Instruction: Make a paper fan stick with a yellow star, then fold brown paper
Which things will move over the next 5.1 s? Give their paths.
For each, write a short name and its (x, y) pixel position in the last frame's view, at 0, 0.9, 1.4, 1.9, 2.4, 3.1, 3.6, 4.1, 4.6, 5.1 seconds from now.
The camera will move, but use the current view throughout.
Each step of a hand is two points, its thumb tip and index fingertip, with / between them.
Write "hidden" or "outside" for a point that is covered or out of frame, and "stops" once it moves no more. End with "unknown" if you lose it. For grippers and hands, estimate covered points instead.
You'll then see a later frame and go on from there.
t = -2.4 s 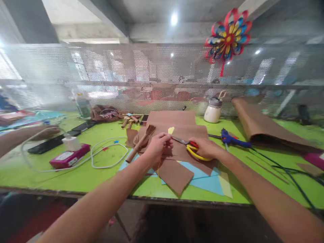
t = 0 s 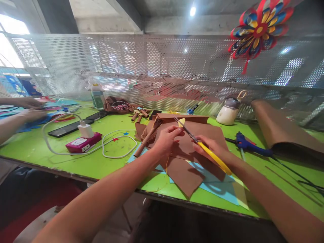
yellow paper star: (181, 124) (182, 124) (182, 123) (182, 123) (183, 124) (183, 124) (183, 125) (183, 126) (181, 128) (186, 130)
left hand: (183, 129)/(183, 130) (184, 129)/(183, 131) (184, 130)/(184, 132) (184, 130)/(184, 131) (184, 130)/(184, 131) (185, 131)/(184, 132) (185, 131)/(184, 132) (186, 133)/(183, 134) (186, 131)/(183, 135) (189, 132)/(187, 137)
right hand: (193, 146)/(192, 144) (194, 145)/(192, 145) (195, 146)/(193, 145) (195, 146)/(193, 146) (195, 146)/(192, 145) (196, 146)/(194, 148) (196, 146)/(196, 150) (197, 147)/(196, 149) (194, 146)/(196, 145) (205, 145)/(204, 139)

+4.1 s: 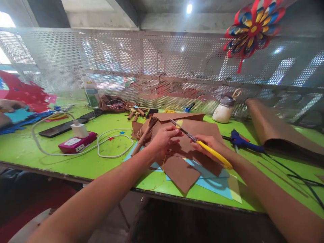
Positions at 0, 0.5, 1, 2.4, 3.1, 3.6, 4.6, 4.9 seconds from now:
yellow paper star: (179, 124) (178, 127) (182, 128) (189, 140) (188, 140) (187, 135) stops
left hand: (182, 131)/(180, 132) (182, 130)/(179, 133) (185, 130)/(183, 135) (192, 141)/(190, 147) (190, 142)/(189, 146) (189, 138)/(188, 140) (188, 136)/(188, 138) (190, 138)/(190, 139)
right hand: (193, 145)/(192, 147) (190, 144)/(193, 143) (202, 142)/(200, 137) (191, 139)/(191, 142) (190, 139)/(186, 140) (192, 138)/(188, 135) (192, 138)/(191, 134) (192, 139)/(193, 139)

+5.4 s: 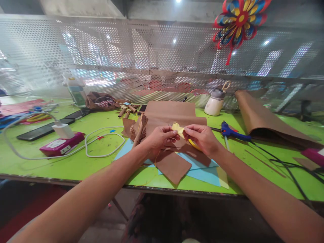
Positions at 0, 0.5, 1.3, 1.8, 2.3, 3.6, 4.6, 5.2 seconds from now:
left hand: (180, 133)/(179, 134) (181, 134)/(181, 136) (181, 136)/(180, 138) (182, 136)/(182, 134) (180, 134)/(180, 134) (179, 132)/(177, 135) (179, 136)/(177, 136) (163, 117)/(167, 122)
right hand: (186, 130)/(184, 133) (186, 133)/(183, 132) (182, 136)/(183, 137) (184, 133)/(185, 134) (186, 129)/(185, 133) (180, 136)/(179, 137) (183, 133)/(183, 136) (184, 132)/(184, 134)

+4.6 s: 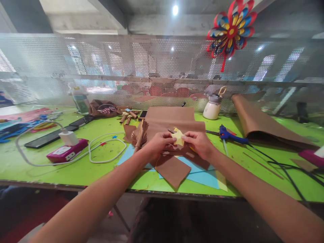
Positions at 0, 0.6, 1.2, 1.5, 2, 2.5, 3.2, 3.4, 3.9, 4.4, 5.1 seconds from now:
yellow paper star: (179, 138) (179, 137) (179, 139) (179, 140) (178, 141) (178, 142) (179, 138) (181, 134) (178, 137) (176, 142) (178, 156)
brown paper fan stick: (140, 136) (140, 136) (140, 136) (140, 136) (139, 138) (139, 122) (157, 100) (165, 103) (160, 109) (164, 115) (146, 105)
left hand: (178, 140)/(177, 141) (162, 123)/(166, 128) (126, 109)/(127, 109) (131, 134)/(127, 142) (141, 146)/(134, 153) (138, 137)/(131, 143) (160, 119)/(159, 120) (167, 124)/(166, 122) (165, 127)/(166, 127) (175, 140)/(170, 143) (153, 122)/(150, 123)
right hand: (182, 138)/(182, 141) (183, 137)/(184, 139) (182, 139)/(183, 142) (182, 139)/(183, 143) (182, 140)/(182, 143) (180, 141)/(182, 145) (183, 137)/(182, 140) (186, 134)/(185, 137) (184, 136)/(183, 138) (180, 141)/(179, 143) (179, 152)/(177, 147)

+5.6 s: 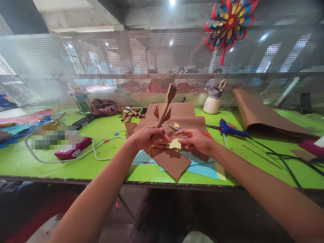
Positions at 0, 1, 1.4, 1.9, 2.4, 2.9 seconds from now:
yellow paper star: (175, 144) (169, 148) stops
brown paper fan stick: (164, 113) (163, 116) (173, 119) (170, 119) (158, 94) (169, 111)
left hand: (165, 131)/(166, 134) (164, 132)/(165, 134) (173, 137)/(171, 140) (170, 135)/(168, 135) (161, 114)/(159, 114) (166, 127)/(169, 130)
right hand: (179, 142)/(174, 137) (180, 146)/(182, 147) (183, 139)/(184, 142) (181, 142)/(183, 143) (181, 152)/(180, 151) (183, 140)/(179, 140)

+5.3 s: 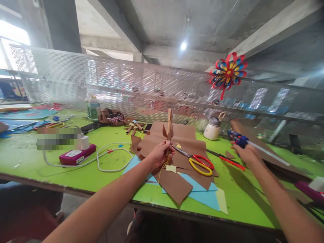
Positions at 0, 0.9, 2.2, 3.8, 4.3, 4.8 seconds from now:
brown paper fan stick: (169, 132) (174, 133) (174, 134) stops
blue hot glue gun: (239, 140) (193, 145) (194, 145) (195, 145) (194, 147) (193, 148)
left hand: (170, 141)/(172, 144) (175, 147)/(172, 149) (176, 148)/(174, 150) stops
right hand: (231, 143)/(229, 142) (188, 151)/(186, 149) (189, 150)/(187, 149) (189, 150)/(191, 156) unknown

